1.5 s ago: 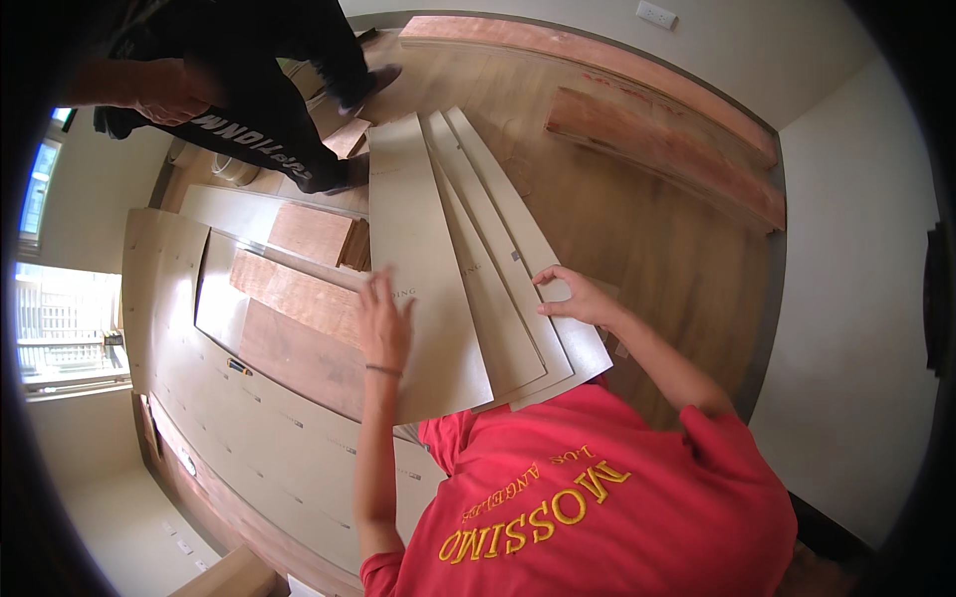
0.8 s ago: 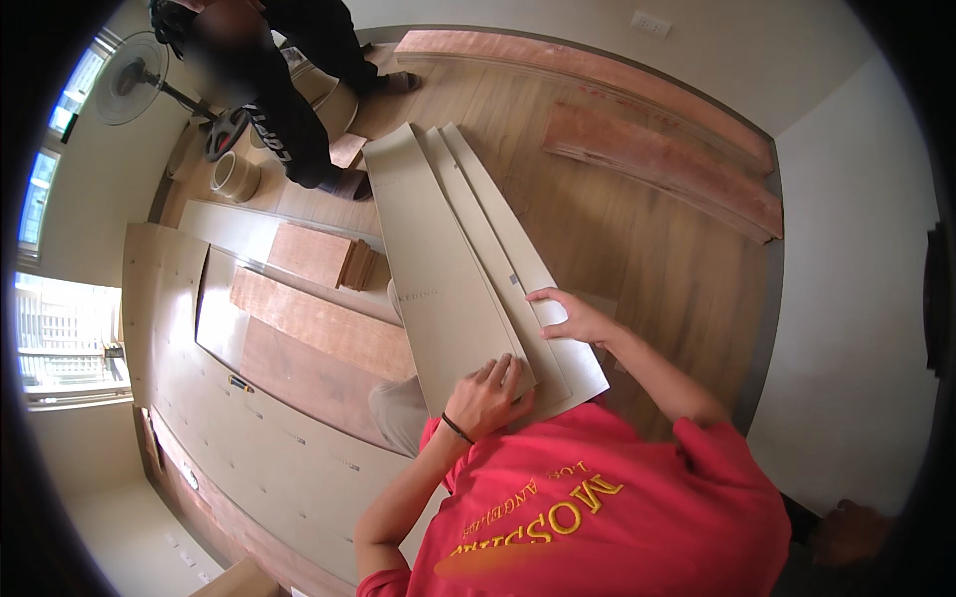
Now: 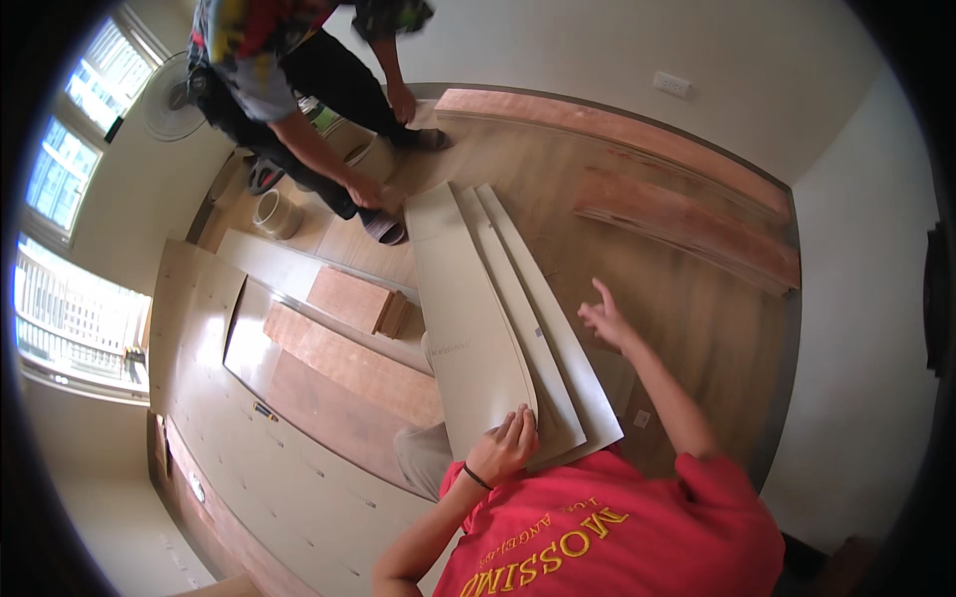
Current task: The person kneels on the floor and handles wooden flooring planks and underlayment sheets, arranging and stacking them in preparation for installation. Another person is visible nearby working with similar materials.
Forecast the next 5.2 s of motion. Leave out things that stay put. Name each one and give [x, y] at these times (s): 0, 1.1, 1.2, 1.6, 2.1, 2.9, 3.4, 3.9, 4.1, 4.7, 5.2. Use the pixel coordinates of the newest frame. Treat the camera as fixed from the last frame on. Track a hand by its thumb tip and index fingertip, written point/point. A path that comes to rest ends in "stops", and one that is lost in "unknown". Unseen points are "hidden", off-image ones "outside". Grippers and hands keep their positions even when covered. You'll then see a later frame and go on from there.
bundle of beige laminate strips: [493, 328] [491, 321] [491, 321] [484, 320] [479, 310] [502, 313] [506, 313] [518, 309] [527, 303] [544, 304] [584, 319]
left hand: [531, 432]/[526, 411] [472, 389]/[441, 364] [446, 375]/[409, 358] [453, 374]/[448, 368] [444, 365]/[450, 365] [456, 355]/[447, 345] [460, 347]/[452, 337] [486, 341]/[478, 341] [491, 334]/[487, 332] [549, 356]/[535, 349] [611, 400]/[614, 411]
right hand: [581, 313]/[597, 282] [552, 329]/[552, 304] [552, 326]/[555, 298] [543, 319]/[548, 313] [534, 332]/[549, 311] [559, 321]/[565, 320] [574, 343]/[580, 332] [588, 356]/[587, 319] [594, 343]/[592, 312] [605, 342]/[607, 325] [644, 340]/[662, 334]

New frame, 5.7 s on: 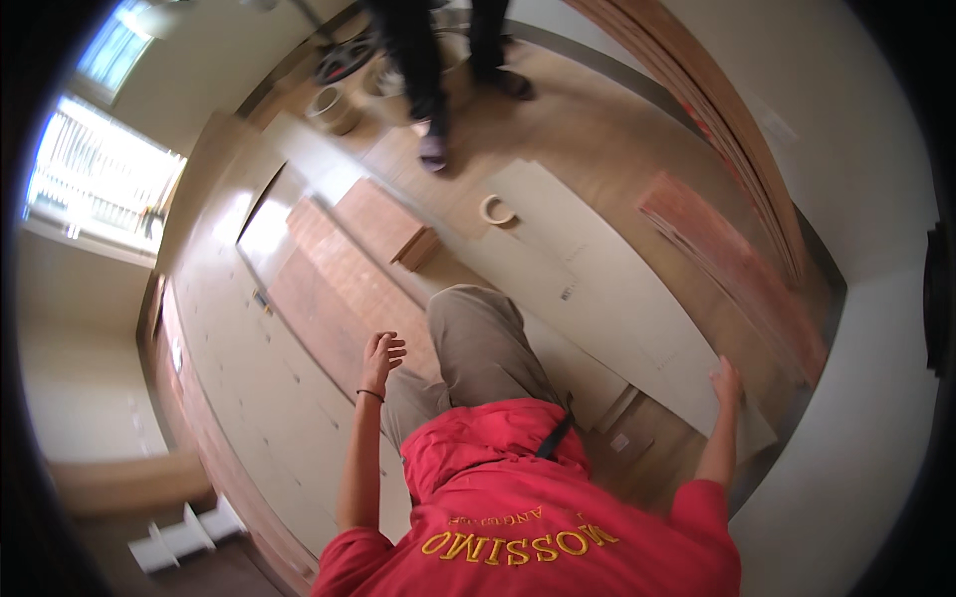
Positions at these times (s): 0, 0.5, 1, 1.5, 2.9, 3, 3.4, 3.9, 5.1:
bundle of beige laminate strips: [605, 298] [583, 262] stops
long plywood plank: [363, 291] [363, 291] [363, 291] [363, 301] [357, 402] [371, 383] [424, 354] [420, 327] [417, 347]
large beige laminate sheet with logos: [254, 366] [254, 366] [254, 366] [254, 366] [254, 366] [254, 366] [254, 366] [301, 475] [307, 432]
left hand: [390, 335]/[397, 336] [368, 457]/[368, 461] [426, 502]/[429, 505] [442, 385]/[440, 382] [424, 503]/[430, 501] [424, 491]/[422, 491] [440, 462]/[402, 455] [383, 487]/[376, 480] [533, 336]/[516, 345]
right hand: [713, 376]/[725, 357] [752, 339]/[766, 310] [571, 374]/[566, 355] [459, 338]/[464, 315] [374, 404]/[377, 387] [379, 391]/[384, 373] [415, 351]/[418, 340] [429, 347]/[444, 326] [574, 316]/[587, 326]

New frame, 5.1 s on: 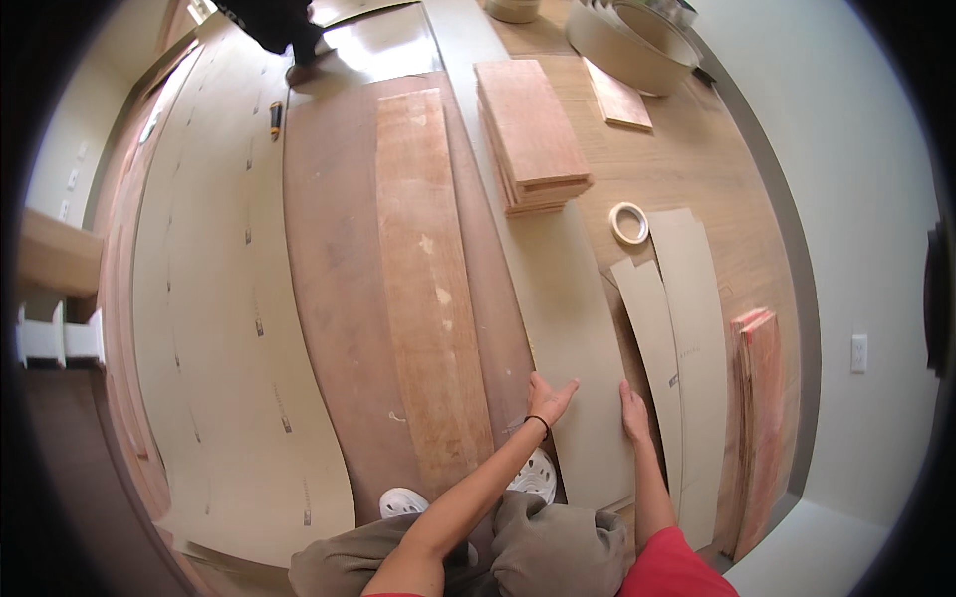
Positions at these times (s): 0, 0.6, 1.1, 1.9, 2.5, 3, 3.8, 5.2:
long beige laminate strips: [556, 269] [556, 269] [601, 250] [607, 268] [606, 285] stops
large plywood sheet: [381, 313] [381, 313] [381, 313] [381, 313] [381, 313] [466, 388] [445, 371] [436, 394]
left hand: [577, 381]/[540, 373] [629, 358]/[591, 359] [624, 357]/[602, 345] [402, 361]/[400, 334] [396, 550]/[396, 553] [440, 553]/[440, 565] [439, 562]/[445, 559] [437, 567]/[429, 566]
right hand: [623, 384]/[618, 398] [662, 355]/[651, 364] [678, 350]/[672, 355] [636, 394]/[661, 372] [631, 376]/[653, 355] [568, 389]/[575, 369] [563, 379]/[584, 379] [561, 406]/[572, 386]

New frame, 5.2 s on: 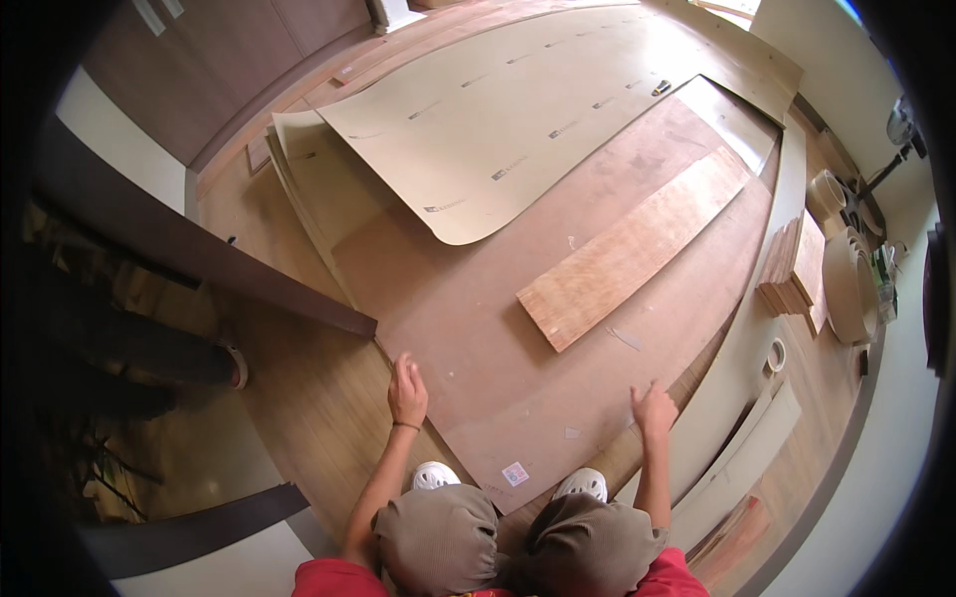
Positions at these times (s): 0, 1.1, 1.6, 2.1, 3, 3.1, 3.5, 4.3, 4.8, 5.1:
large beige laminate sheet with logos: [508, 112] [487, 124] [518, 111] stops
long beige laminate strips: [751, 340] [751, 340] [751, 340] [743, 347] [733, 348] [740, 354] [769, 389] [803, 373] stops
left hand: [414, 366]/[408, 359] [402, 258]/[398, 252] [539, 322]/[522, 315] [645, 474]/[619, 457] [654, 463]/[630, 464] [663, 470]/[638, 471] [713, 511]/[683, 516] [756, 485]/[765, 437] [421, 370]/[397, 359] [443, 401]/[427, 407]
right hand: [638, 391]/[657, 390] [574, 481]/[581, 471] [663, 487]/[684, 487] [669, 484]/[690, 492] [683, 478]/[678, 484] [694, 483]/[689, 489] [752, 508]/[734, 515] [810, 535]/[827, 541] [651, 401]/[656, 400] [664, 382]/[656, 391]

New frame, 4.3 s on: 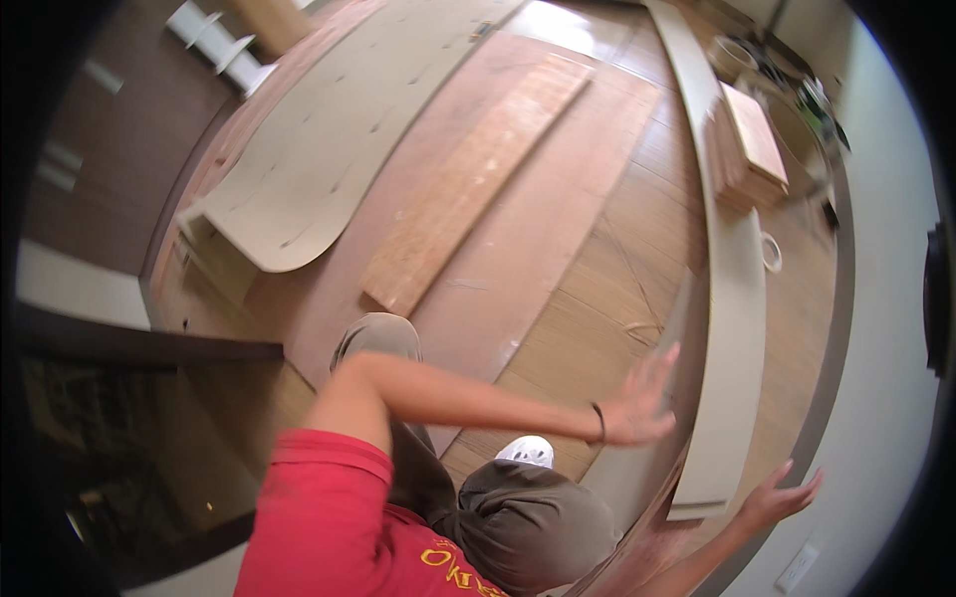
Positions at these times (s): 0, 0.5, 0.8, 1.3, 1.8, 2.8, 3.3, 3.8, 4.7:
long plywood plank: [475, 179] [475, 179] [475, 179] [475, 179] [475, 179] [475, 179] [475, 179] [475, 179] [485, 117]
large plywood sheet: [463, 246] [463, 246] [452, 262] [449, 255] [447, 262] [464, 258] [482, 237] [475, 227] [463, 200]
left hand: [671, 414]/[668, 351] [327, 371]/[310, 367] [364, 392]/[360, 401] [338, 396]/[342, 412] [370, 420]/[378, 433] [366, 369]/[354, 380] [335, 321]/[332, 328] [346, 321]/[327, 326] [351, 341]/[341, 332]
right hand: [796, 463]/[823, 468] [556, 337]/[566, 334] [562, 313]/[561, 324] [552, 316]/[550, 317] [559, 304]/[551, 311] [587, 254]/[588, 277] [572, 234]/[572, 254] [541, 213]/[549, 230] [440, 196]/[461, 192]

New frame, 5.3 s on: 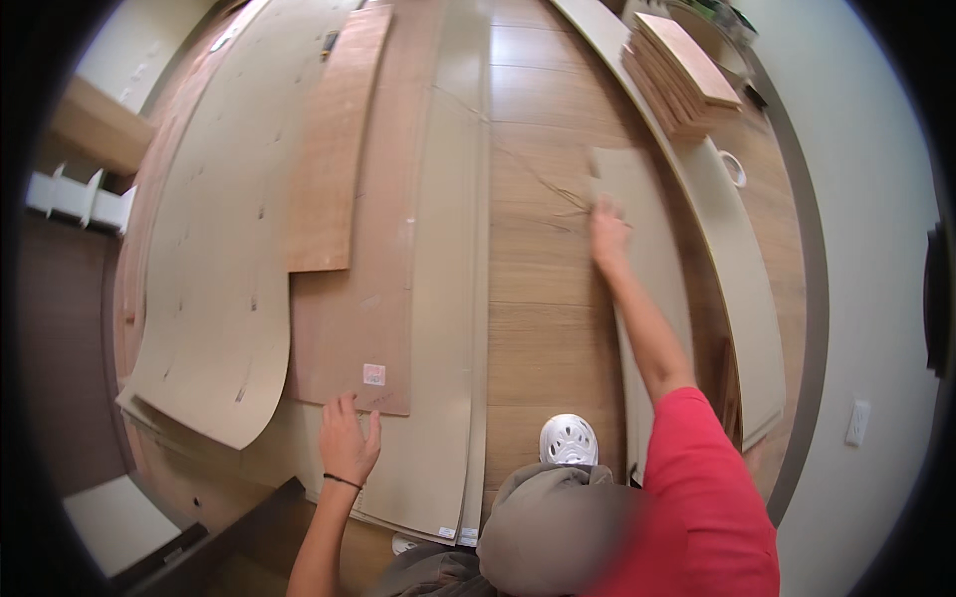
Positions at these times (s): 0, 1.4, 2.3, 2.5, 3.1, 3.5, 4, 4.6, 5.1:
long plywood plank: [335, 134] [335, 134] [351, 140] [392, 139] [456, 153] stops
stack of short plywood pieces: [680, 78] [538, 85] stops
medium-length pale plywood boards: hidden hidden hidden [307, 94] [307, 94] [307, 94] [346, 65] [362, 62] [665, 129]
left hand: [373, 417]/[353, 399] [383, 345]/[363, 329] [389, 337]/[368, 323] [389, 337]/[370, 324] [328, 296]/[322, 295] [342, 299]/[333, 296] [341, 308]/[331, 303] [332, 306]/[324, 305] [312, 292]/[301, 294]
right hand: [604, 223]/[608, 196] [526, 97]/[536, 66] [347, 164]/[369, 169] [403, 177]/[420, 181] [453, 251]/[468, 233] [318, 156]/[311, 132] [360, 118]/[389, 79] [355, 99]/[381, 68] [707, 270]/[697, 228]

